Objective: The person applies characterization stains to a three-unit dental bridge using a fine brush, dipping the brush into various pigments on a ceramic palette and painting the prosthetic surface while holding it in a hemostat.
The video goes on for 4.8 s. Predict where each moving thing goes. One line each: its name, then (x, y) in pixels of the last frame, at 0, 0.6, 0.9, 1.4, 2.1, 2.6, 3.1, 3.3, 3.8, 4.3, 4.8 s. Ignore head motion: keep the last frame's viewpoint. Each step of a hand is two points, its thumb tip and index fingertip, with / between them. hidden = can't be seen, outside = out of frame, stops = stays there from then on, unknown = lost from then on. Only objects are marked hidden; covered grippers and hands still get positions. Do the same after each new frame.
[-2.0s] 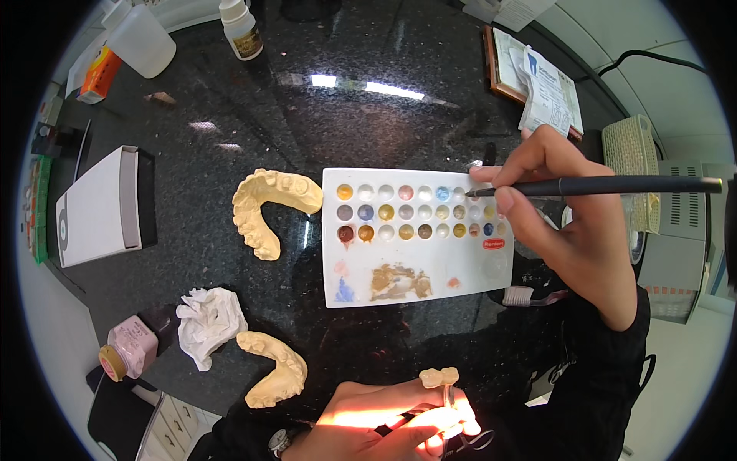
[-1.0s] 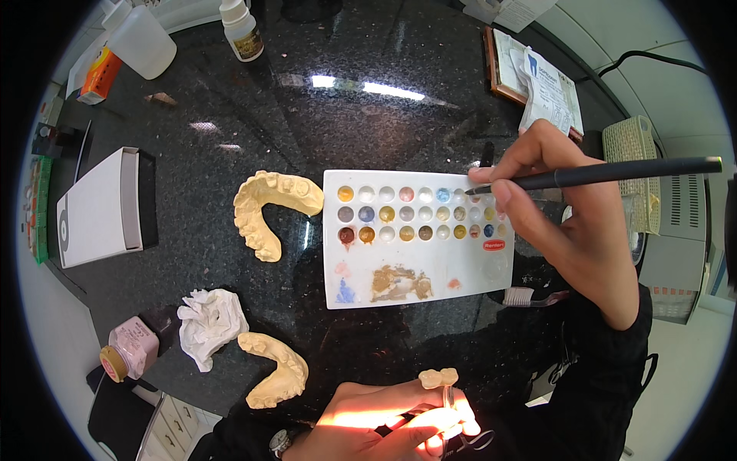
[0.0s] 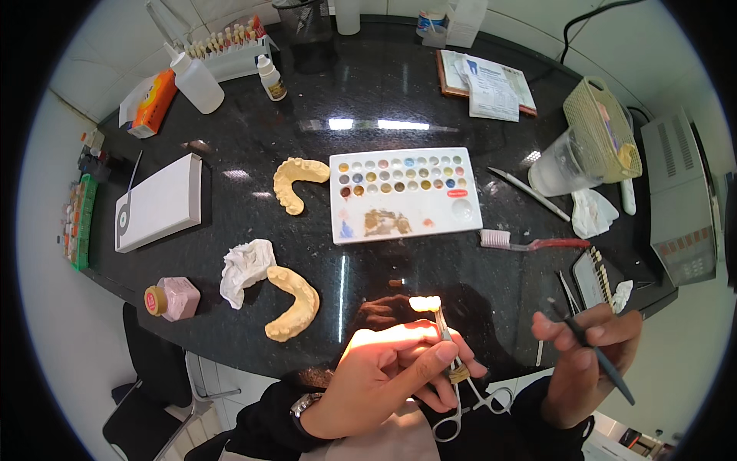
black fine-tipped brush: (592, 349) (553, 406) (521, 421) (514, 417) (517, 400) (519, 401) (523, 401) (522, 399) (523, 399) stops
steel hemostat with rubber band: (455, 363) (488, 394) (480, 388) (484, 388) stops
three-unit dental bridge: (425, 303) (471, 352) (463, 348) (469, 347) (476, 336) (475, 338) (476, 339) stops
left hand: (452, 345)/(463, 351) (487, 385)/(490, 381) (476, 380)/(482, 374) (480, 379)/(483, 374) (488, 370)/(487, 372) stops
right hand: (589, 348)/(593, 325) (546, 401)/(555, 383) (497, 410)/(521, 398) (489, 407)/(511, 395) (491, 393)/(518, 379) (488, 393)/(513, 377) (494, 396)/(517, 380) (500, 390)/(521, 378) (500, 389)/(522, 377) (505, 393)/(523, 380) (511, 392)/(524, 377)

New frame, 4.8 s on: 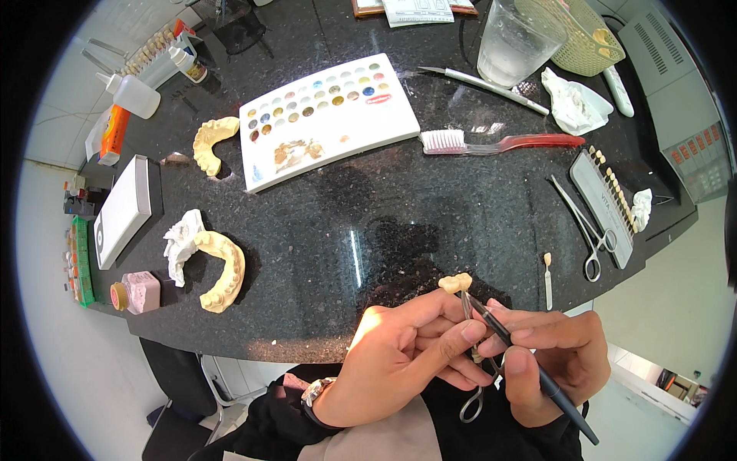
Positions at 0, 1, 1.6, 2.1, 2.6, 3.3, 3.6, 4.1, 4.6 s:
three-unit dental bridge: (455, 282) (454, 284) (453, 283) (454, 282) (455, 283) (449, 286) (446, 286) (443, 285) (440, 284)
left hand: (473, 330)/(479, 327) (471, 329)/(473, 332) (468, 331)/(476, 322) (472, 332)/(475, 324) (473, 328)/(476, 331) (468, 333)/(472, 332) (467, 333)/(475, 328) (466, 330)/(466, 336) (464, 331)/(470, 328)
right hand: (503, 356)/(524, 330) (486, 358)/(514, 330) (483, 357)/(511, 328) (484, 361)/(509, 335) (485, 361)/(510, 337) (485, 361)/(512, 338) (482, 358)/(510, 337) stops

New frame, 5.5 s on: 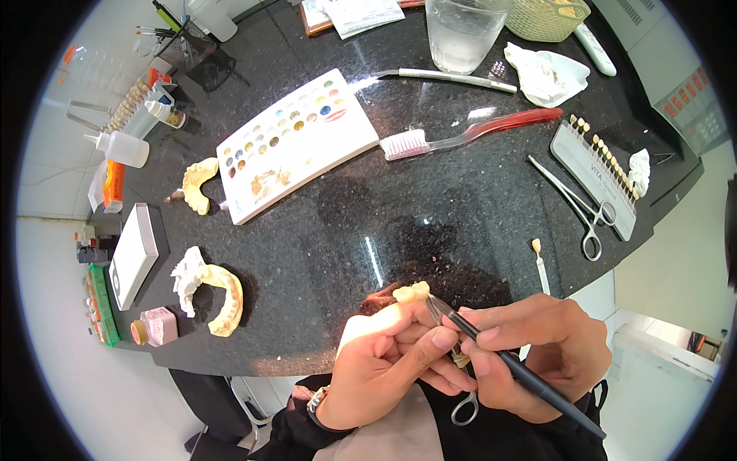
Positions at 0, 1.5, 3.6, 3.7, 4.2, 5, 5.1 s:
black fine-tipped brush: (515, 365) (511, 372) (533, 350) (534, 350) (528, 354) stops
right hand: (467, 364)/(487, 332) (467, 359)/(482, 333) (491, 332)/(500, 313) (489, 333)/(500, 313) (481, 343)/(498, 315) stops

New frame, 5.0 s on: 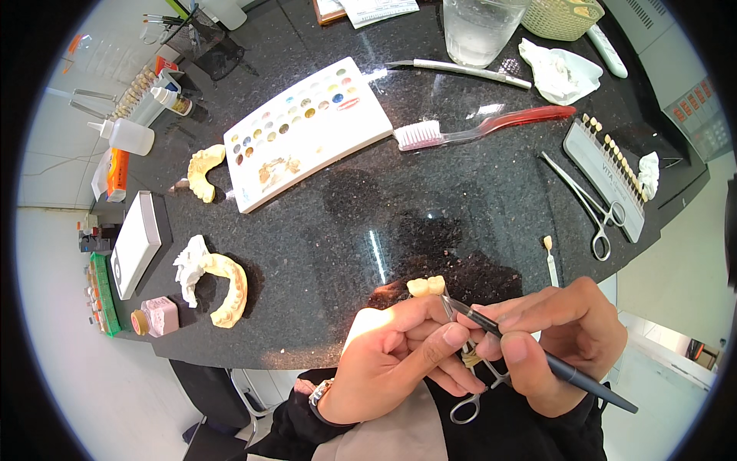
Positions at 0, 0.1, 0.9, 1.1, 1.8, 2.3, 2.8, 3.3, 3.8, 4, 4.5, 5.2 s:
black fine-tipped brush: (540, 356) (536, 354) (537, 362) (535, 355) (534, 358) (538, 361) (536, 356) (556, 346) (534, 386) (534, 387) (542, 376) (599, 335)
steel hemostat with rubber band: (466, 350) (464, 351) (466, 350) (466, 349) (464, 350) (465, 350) (463, 350) (467, 342) (463, 343) (460, 343) (456, 345) (450, 352)
right hand: (493, 343)/(511, 313) (492, 342)/(508, 313) (487, 345)/(506, 319) (487, 344)/(507, 314) (478, 351)/(500, 314) (484, 350)/(506, 316) (483, 350)/(504, 314) (518, 336)/(535, 310) (491, 379)/(527, 361) (493, 380)/(528, 358) (529, 355)/(545, 328) (591, 330)/(562, 302)

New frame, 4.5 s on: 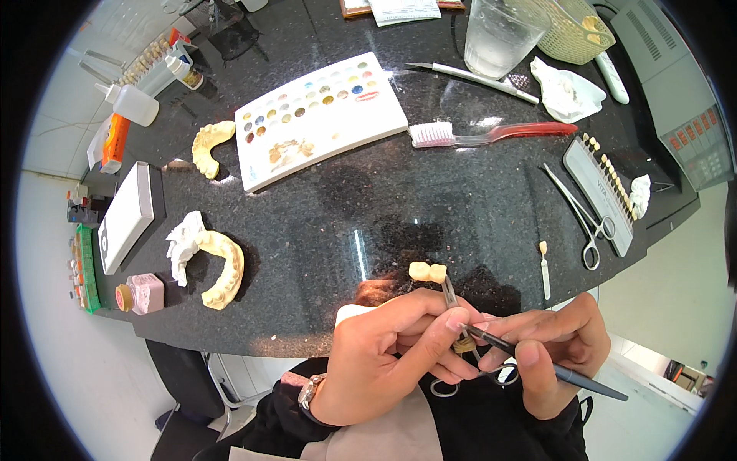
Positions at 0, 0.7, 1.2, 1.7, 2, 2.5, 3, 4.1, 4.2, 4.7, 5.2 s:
black fine-tipped brush: (544, 366) (597, 328) (536, 389) (590, 340) (642, 167) (491, 36) (474, 30) outside outside outside outside
steel hemostat with rubber band: (461, 335) (455, 341) (426, 341) (413, 343) (358, 341) (322, 315) (327, 307) (320, 314) (323, 317) (325, 317) (312, 302)
three-unit dental bridge: (427, 272) (423, 275) (396, 286) (379, 273) (325, 270) (318, 250) (324, 254) (336, 264) (338, 266) (340, 266) (323, 247)
left hand: (459, 314)/(463, 320) (451, 322)/(465, 322) (423, 325)/(429, 333) (404, 326)/(425, 332) (352, 319)/(379, 319) (322, 291)/(338, 288) (320, 298)/(329, 276) (316, 311)/(328, 284) (320, 312)/(330, 285) (321, 311)/(332, 284) (308, 290)/(320, 267)
right hand: (535, 342)/(544, 324) (591, 322)/(564, 297) (448, 446)/(485, 401) (658, 372)/(595, 282) (620, 133)/(585, 112) (415, 59)/(423, 51) (407, 61)/(415, 55) (345, 52)/(346, 47) (344, 53)/(344, 47) (338, 51)/(342, 45) (346, 8)/(356, 21)

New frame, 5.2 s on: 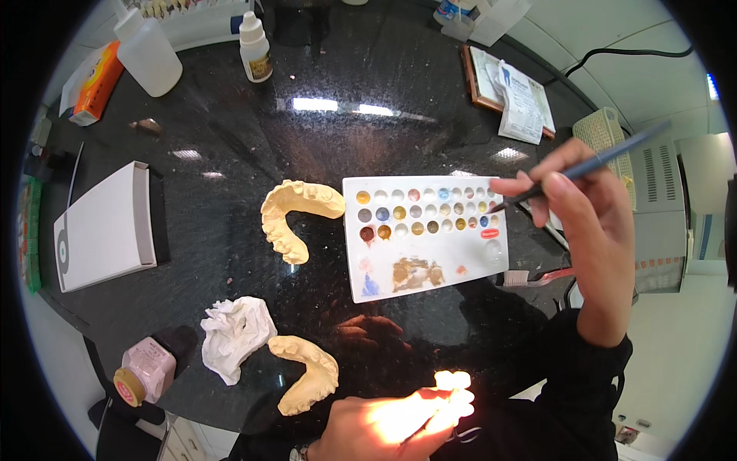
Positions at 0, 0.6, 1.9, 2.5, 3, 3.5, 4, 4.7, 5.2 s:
black fine-tipped brush: (582, 168) (548, 410) (493, 401) (496, 404) (508, 397) stops
steel hemostat with rubber band: (457, 423) (464, 409) (454, 400) (456, 400) (455, 400) (462, 412) stops
three-unit dental bridge: (453, 379) (443, 359) (436, 352) (435, 356) (434, 357) (449, 357) (453, 358) (452, 357) (447, 358)
left hand: (447, 413)/(454, 395) (464, 402)/(466, 392) (457, 388)/(455, 379) (459, 390)/(454, 384) (459, 393)/(457, 382) (466, 398)/(470, 393) (468, 402)/(472, 398) (466, 401)/(472, 393) (465, 402)/(469, 386)
right hand: (555, 180)/(541, 183) (540, 420)/(552, 385) (470, 407)/(491, 390) (465, 411)/(491, 393) (479, 407)/(505, 387) (475, 408)/(503, 390) (472, 409)/(497, 393) (477, 409)/(503, 393) (478, 407)/(505, 390)

